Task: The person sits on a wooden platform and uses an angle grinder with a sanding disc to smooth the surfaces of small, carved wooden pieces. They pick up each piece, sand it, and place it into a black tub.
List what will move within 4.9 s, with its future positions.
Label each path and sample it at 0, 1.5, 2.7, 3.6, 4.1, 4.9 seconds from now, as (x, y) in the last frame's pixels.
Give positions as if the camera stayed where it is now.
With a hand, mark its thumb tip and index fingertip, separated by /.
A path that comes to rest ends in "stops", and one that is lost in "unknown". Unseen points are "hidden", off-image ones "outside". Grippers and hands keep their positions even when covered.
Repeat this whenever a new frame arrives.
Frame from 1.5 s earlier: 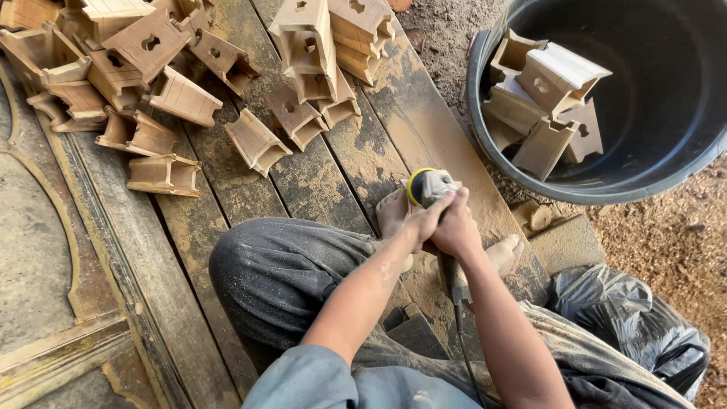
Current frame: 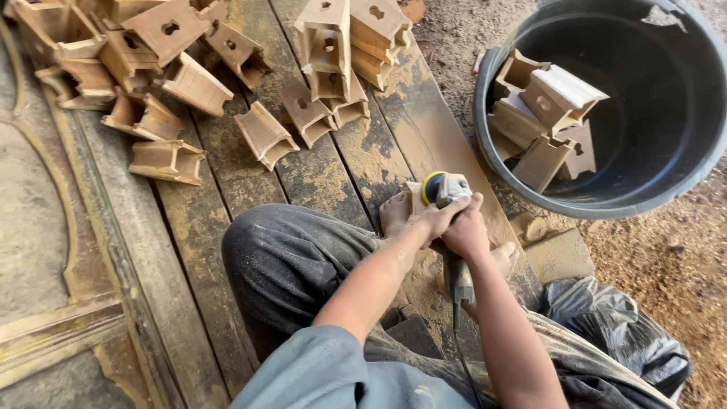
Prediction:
angle grinder with yellow sanding disc: (456, 225) (478, 254) (475, 228) (500, 234) (491, 226) (608, 269)
carved hollow wooden piece: (429, 197) (429, 197) (429, 197) (437, 207) (436, 193) (592, 160)
left hand: (490, 197)/(457, 206) (504, 232)/(469, 234) (513, 203)/(478, 209) (438, 219)/(445, 188) (430, 224)/(430, 173) (550, 127)/(533, 114)
right hand: (442, 210)/(467, 202) (466, 231)/(497, 224) (461, 211)/(489, 208) (489, 227)/(530, 215) (477, 222)/(520, 206) (619, 249)/(673, 269)

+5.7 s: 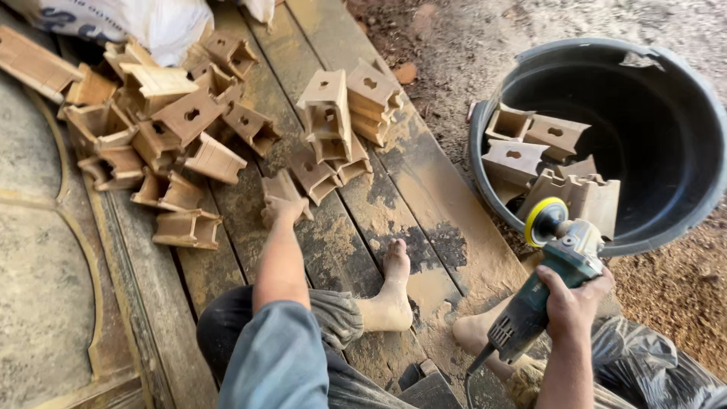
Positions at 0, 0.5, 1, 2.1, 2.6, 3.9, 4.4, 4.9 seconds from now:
angle grinder with yellow sanding disc: (548, 286) (547, 295) (532, 294) (442, 271) (443, 269) (465, 284) (462, 293) (457, 303)
carved hollow wooden piece: (284, 193) (364, 215) (441, 251) (447, 251) stops
left hand: (308, 211)/(271, 203) (348, 238)/(339, 208) (418, 275)/(437, 231) (462, 239)/(440, 253) (451, 236)/(433, 249) (484, 256)/(461, 264) (481, 265)/(467, 274) (482, 269)/(461, 273)
right hand: (542, 267)/(591, 262) (531, 271)/(586, 269) (515, 281)/(568, 276) (419, 266)/(446, 246) (424, 255)/(448, 246) (441, 273)/(477, 267) (440, 283)/(472, 273) (434, 301)/(471, 281)

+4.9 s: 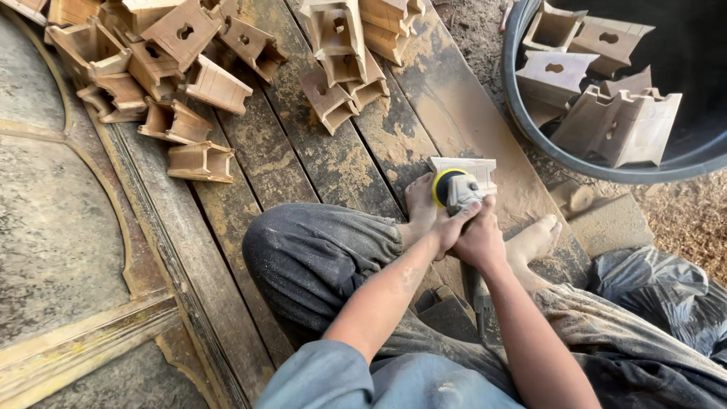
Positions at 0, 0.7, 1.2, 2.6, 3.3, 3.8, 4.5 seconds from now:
angle grinder with yellow sanding disc: (470, 225) (495, 223) (481, 229) (474, 204) (477, 219) (531, 206) (483, 195)
left hand: (499, 188)/(477, 195) (520, 197)/(503, 206) (502, 201)/(491, 216) (492, 174)/(471, 186) (500, 201)/(483, 207) (452, 194)/(459, 151) (449, 183)/(434, 187)
right hand: (446, 224)/(486, 203) (482, 210)/(511, 203) (461, 218)/(498, 206) (457, 194)/(489, 181) (456, 224)/(489, 199) (516, 200)/(569, 185) (462, 197)/(495, 167)

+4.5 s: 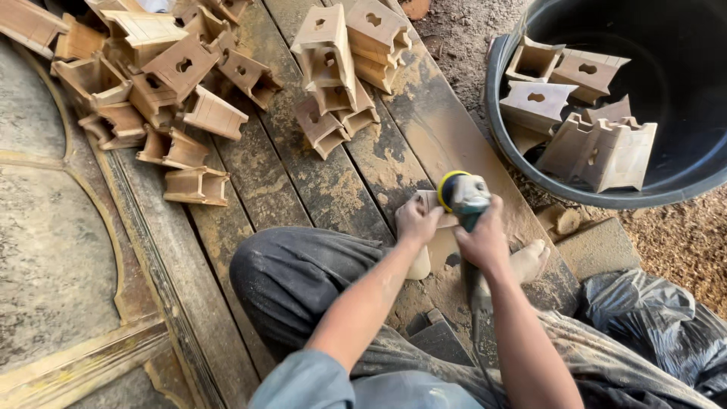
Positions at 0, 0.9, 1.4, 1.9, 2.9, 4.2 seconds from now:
angle grinder with yellow sanding disc: (473, 225) (459, 231) (464, 236) (483, 247) (487, 254) (495, 253)
left hand: (441, 212)/(427, 214) (482, 196)/(460, 213) (476, 207)/(451, 221) (509, 223)/(486, 233) (515, 230)/(488, 240) (523, 230)/(494, 240)
right hand: (453, 227)/(484, 198) (440, 219)/(473, 202) (442, 228)/(478, 208) (455, 242)/(493, 228) (469, 243)/(504, 231) (475, 242)/(516, 227)

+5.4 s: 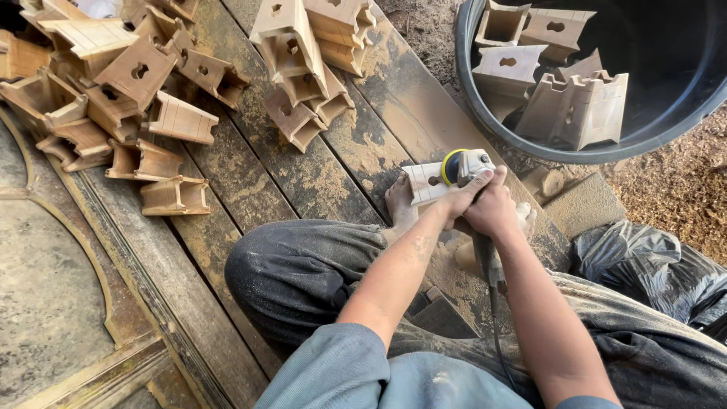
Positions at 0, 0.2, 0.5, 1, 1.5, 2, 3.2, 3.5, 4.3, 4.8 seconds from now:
angle grinder with yellow sanding disc: (480, 202) (451, 197) (466, 210) (459, 225) (511, 209) (503, 201) (434, 193) (478, 200) (457, 201) (467, 208)
left hand: (513, 169)/(484, 188) (463, 165)/(441, 183) (482, 175)/(465, 194) (477, 188)/(459, 201) (429, 197)/(431, 161) (431, 178)/(432, 163) (442, 161)/(420, 182) (513, 170)/(482, 184) (479, 169)/(459, 183) (506, 176)/(478, 192)
right hand: (461, 199)/(495, 178) (431, 189)/(458, 168) (448, 207)/(475, 186) (440, 221)/(468, 192) (498, 202)/(544, 182) (487, 199)/(530, 175) (418, 188)/(446, 165) (462, 189)/(496, 180) (431, 199)/(469, 178) (447, 201)/(481, 191)

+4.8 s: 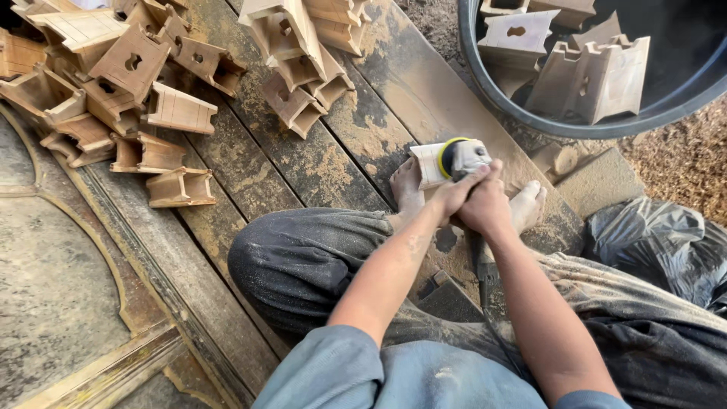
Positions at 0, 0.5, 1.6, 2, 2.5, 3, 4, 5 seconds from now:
angle grinder with yellow sanding disc: (475, 193) (491, 199) (468, 208) (477, 202) (488, 199) (460, 191) (515, 185) (499, 177)
left hand: (515, 159)/(486, 175) (520, 170)/(495, 184) (486, 176)/(472, 186) (500, 175)/(484, 188) (515, 172)/(490, 184) (473, 167)/(428, 165) (459, 168)/(430, 143) (431, 168)/(418, 137)
right hand: (453, 186)/(489, 174) (476, 180)/(514, 170) (445, 204)/(480, 183) (469, 192)/(496, 177) (469, 186)/(505, 172) (444, 189)/(470, 163) (499, 183)/(543, 158) (485, 175)/(526, 145)

